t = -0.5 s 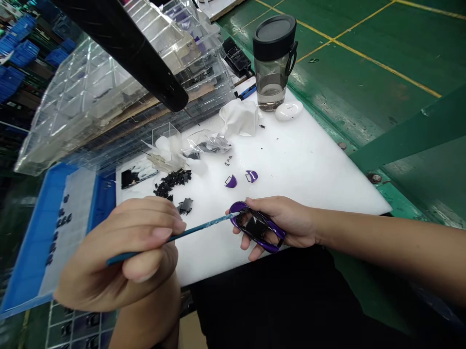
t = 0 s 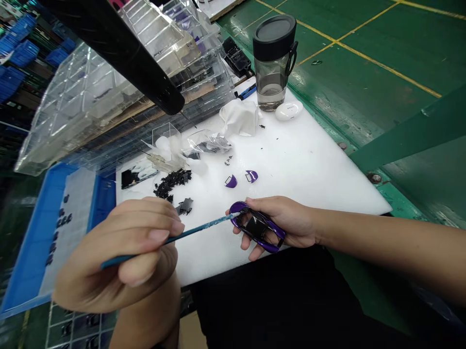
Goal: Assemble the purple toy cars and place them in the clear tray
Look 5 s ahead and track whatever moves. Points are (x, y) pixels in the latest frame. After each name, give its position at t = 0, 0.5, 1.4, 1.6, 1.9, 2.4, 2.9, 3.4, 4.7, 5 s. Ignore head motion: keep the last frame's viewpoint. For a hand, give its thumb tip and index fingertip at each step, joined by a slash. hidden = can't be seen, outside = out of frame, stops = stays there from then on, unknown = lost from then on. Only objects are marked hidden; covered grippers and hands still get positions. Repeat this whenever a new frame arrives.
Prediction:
thin blue brush: hidden (120, 241) (48, 197) (86, 191) (121, 185) stops
right hand: (243, 200)/(239, 228) (244, 201)/(237, 225) (238, 202)/(230, 221) (238, 204)/(231, 223) (239, 203)/(232, 222) (241, 202)/(232, 223) (244, 200)/(230, 217) (246, 198)/(230, 212) (244, 202)/(233, 221) (244, 201)/(238, 223)

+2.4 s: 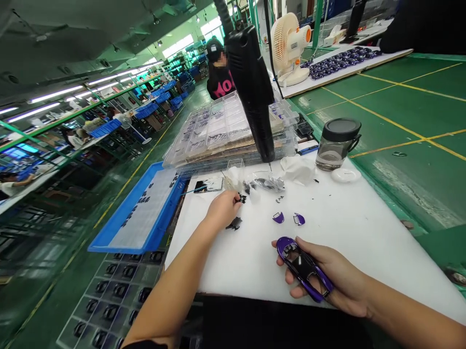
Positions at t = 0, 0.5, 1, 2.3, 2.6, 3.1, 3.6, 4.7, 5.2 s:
purple toy car body: (304, 269) (303, 266) (302, 265) (303, 268) (304, 269) (306, 273) (289, 264) (294, 266) (310, 252)
black electric screwdriver: (251, 89) (251, 89) (251, 89) (251, 89) (251, 89) (251, 89) (251, 89) (251, 89) (245, 104)
left hand: (237, 204)/(239, 201) (239, 205)/(240, 206) (253, 214)/(252, 213) (281, 258)/(294, 252) (282, 257)/(298, 253) (289, 272)/(291, 231) (277, 273)/(276, 229) (269, 227)/(264, 204) (272, 119)/(266, 114)
right hand: (291, 238)/(279, 252) (293, 237)/(277, 247) (295, 236)/(278, 243) (293, 239)/(280, 251) (293, 238)/(284, 255) (293, 243)/(278, 254) (291, 283)/(284, 248) (293, 270)/(286, 256) (312, 238)/(299, 238)

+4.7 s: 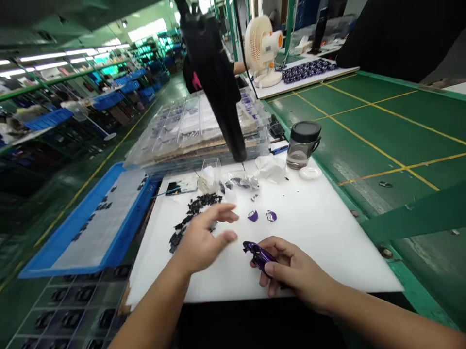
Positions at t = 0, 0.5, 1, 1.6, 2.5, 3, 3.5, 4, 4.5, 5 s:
purple toy car body: (264, 261) (278, 245) (281, 239) (283, 240) (289, 245) (286, 245) (286, 246) (284, 244) stops
black electric screwdriver: (217, 82) (212, 96) (190, 146) (213, 155) (220, 165) (218, 160) (219, 156) (218, 157) stops
left hand: (237, 227)/(235, 203) (231, 115)/(230, 109) unknown
right hand: (262, 265)/(256, 252) (280, 232)/(269, 233) (282, 227)/(270, 229) (283, 226)/(270, 228) (283, 227)/(276, 230) (282, 227)/(274, 230) (282, 228)/(275, 231) (283, 228)/(278, 233) (282, 228)/(279, 234) (281, 227)/(275, 232)

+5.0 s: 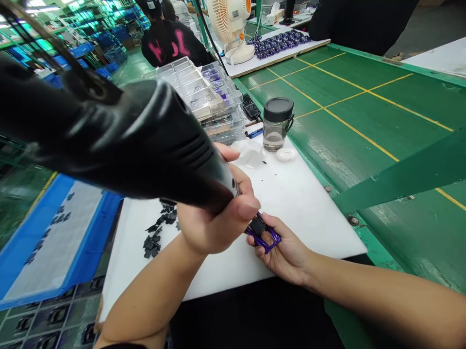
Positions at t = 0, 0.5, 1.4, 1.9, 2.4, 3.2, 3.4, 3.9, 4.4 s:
left hand: (267, 201)/(244, 186) (264, 194)/(238, 165) (266, 194)/(239, 169) (269, 195)/(235, 137) (272, 193)/(237, 148) (270, 198)/(233, 138) (270, 200)/(236, 145) (266, 192)/(239, 157) (267, 195)/(241, 163)

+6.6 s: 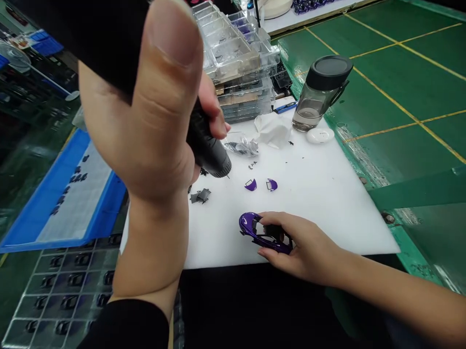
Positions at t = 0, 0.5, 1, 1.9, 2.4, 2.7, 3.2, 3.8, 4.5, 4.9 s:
purple toy car body: (266, 233) (266, 235) (260, 234) (259, 225) stops
black electric screwdriver: hidden hidden hidden (223, 96) (206, 89) (207, 87) (179, 59) (155, 51) (136, 39) (147, 42)
right hand: (262, 251)/(260, 226) (265, 252)/(262, 227) (263, 249)/(258, 228) (265, 231)/(259, 216) (254, 168)/(255, 169) (254, 165)/(251, 168) (250, 168)/(256, 171) (254, 171)/(264, 176) (254, 176)/(266, 178) (253, 177)/(266, 179)

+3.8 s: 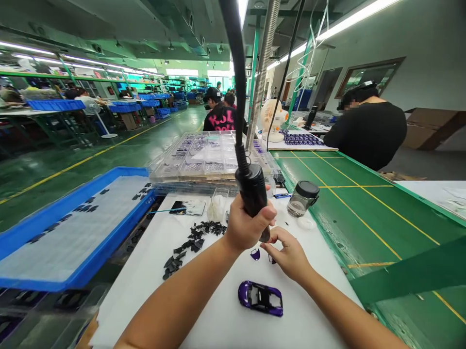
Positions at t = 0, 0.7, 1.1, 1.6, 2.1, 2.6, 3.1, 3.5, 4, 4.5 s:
purple toy car body: (261, 298) (261, 298) (261, 298) (261, 298) (258, 299) (268, 319) (273, 331) (275, 330) (278, 330) (271, 333)
black electric screwdriver: (253, 194) (252, 193) (254, 194) (266, 173) stops
left hand: (275, 208)/(267, 189) (278, 213)/(269, 192) (279, 215)/(271, 193) (283, 200)/(267, 187) (256, 216)/(243, 190) (262, 344)/(253, 303) outside/(265, 325) outside/(259, 308) outside/(262, 306) (258, 331)/(254, 319)
right hand: (264, 242)/(270, 247) (263, 246)/(271, 249) (262, 247)/(271, 250) (278, 271)/(279, 275) (259, 310)/(257, 280) (272, 338)/(265, 294) outside/(269, 306) outside/(270, 307) outside/(281, 308) outside/(277, 322)

